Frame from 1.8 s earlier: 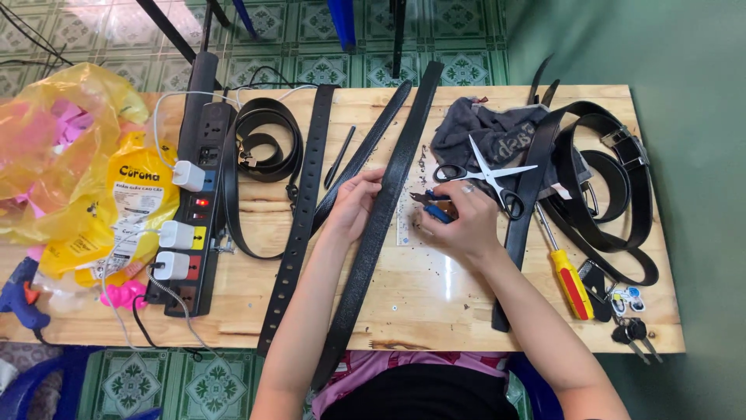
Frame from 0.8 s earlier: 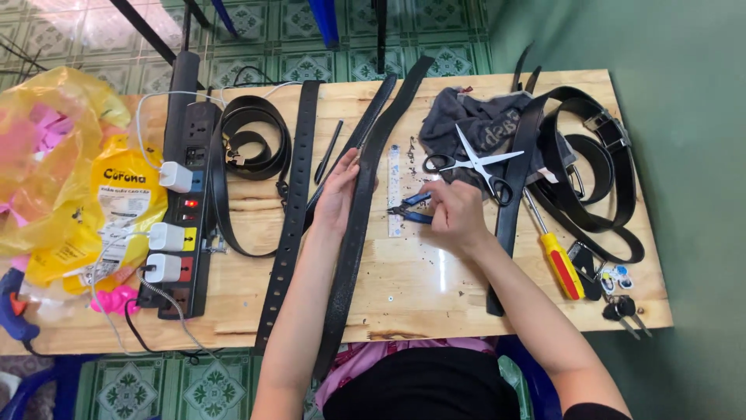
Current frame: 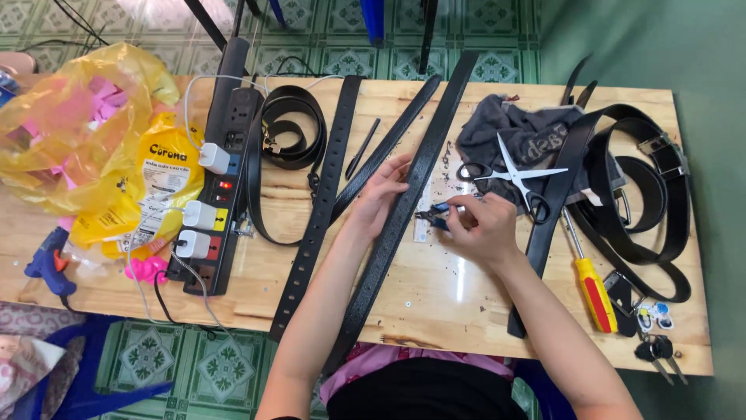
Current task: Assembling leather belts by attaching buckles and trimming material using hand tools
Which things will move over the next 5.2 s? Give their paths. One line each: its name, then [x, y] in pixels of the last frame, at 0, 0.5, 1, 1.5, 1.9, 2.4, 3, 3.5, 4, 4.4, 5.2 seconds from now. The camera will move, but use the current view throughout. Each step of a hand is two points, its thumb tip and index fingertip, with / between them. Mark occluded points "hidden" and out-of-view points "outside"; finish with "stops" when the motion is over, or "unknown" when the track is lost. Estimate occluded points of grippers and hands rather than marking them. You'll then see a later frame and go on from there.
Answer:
black leather belt strap: [406, 204] [407, 207] [410, 204] [412, 211] [426, 220] [421, 219] [389, 209] [388, 210] [391, 209] [393, 212] [390, 218]
black-handled scissors: [514, 176] [514, 176] [514, 176] [514, 176] [514, 176] [514, 176] [508, 174] [495, 166] [456, 190] [459, 193] [448, 191]
left hand: [408, 186]/[411, 154] [399, 194]/[416, 157] [407, 184]/[416, 159] [416, 185]/[413, 160] [434, 194]/[434, 175] [441, 208]/[441, 186] [411, 175]/[410, 160] [403, 168]/[409, 157] [401, 164]/[407, 164] [410, 169]/[414, 171] [407, 172]/[410, 171]
right hand: [453, 208]/[451, 206] [456, 202]/[452, 201] [458, 211]/[442, 198] [451, 199]/[459, 170] [433, 216]/[440, 175] [429, 211]/[445, 166] [508, 184]/[508, 169] [504, 171]/[501, 165] [463, 192]/[455, 190] [467, 196]/[458, 194] [465, 227]/[466, 182]

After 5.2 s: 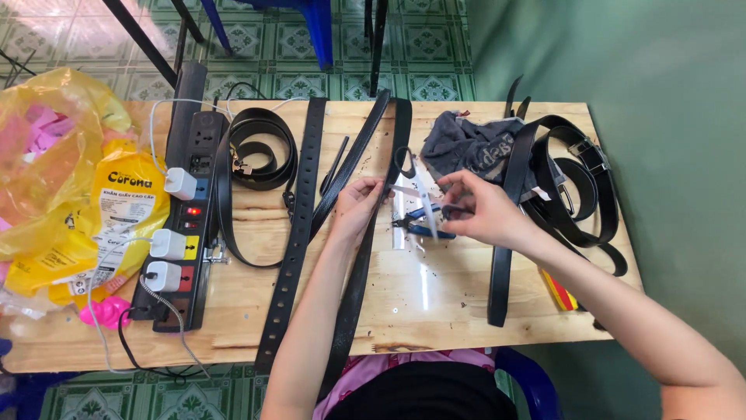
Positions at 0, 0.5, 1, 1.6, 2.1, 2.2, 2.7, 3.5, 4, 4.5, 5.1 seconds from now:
left hand: [383, 182]/[385, 181] [387, 184]/[388, 177] [389, 188]/[389, 178] [391, 190]/[390, 178] [385, 188]/[385, 176] [385, 190]/[386, 177] [380, 188]/[380, 172] [386, 198]/[389, 178] [389, 195]/[394, 181] [387, 189]/[390, 175] [390, 187]/[391, 176]
right hand: [445, 226]/[441, 186] [441, 203]/[437, 201] [459, 205]/[454, 179] [464, 197]/[453, 188] [461, 214]/[452, 208] [463, 216]/[454, 209] [451, 179]/[446, 162] [465, 194]/[443, 184] [464, 207]/[456, 180] [451, 235]/[439, 213] [459, 198]/[445, 189]

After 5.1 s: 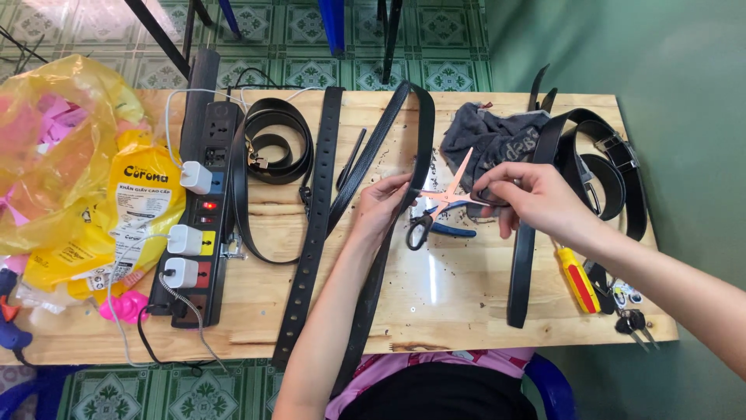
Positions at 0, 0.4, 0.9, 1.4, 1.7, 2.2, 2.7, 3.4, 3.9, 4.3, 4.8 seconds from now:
black-handled scissors: [448, 198] [452, 194] [443, 199] [446, 202] [447, 200] [453, 198] [451, 198] [452, 199] [458, 193] [447, 206] [467, 232]
right hand: [489, 198]/[474, 188] [484, 204]/[480, 185] [472, 242]/[472, 205] [486, 198]/[478, 180] [482, 225]/[479, 192] [491, 203]/[483, 200] [481, 216]/[483, 195] [483, 218]/[489, 183] [489, 230]/[482, 191] [476, 229]/[451, 216] [510, 241]/[457, 232]

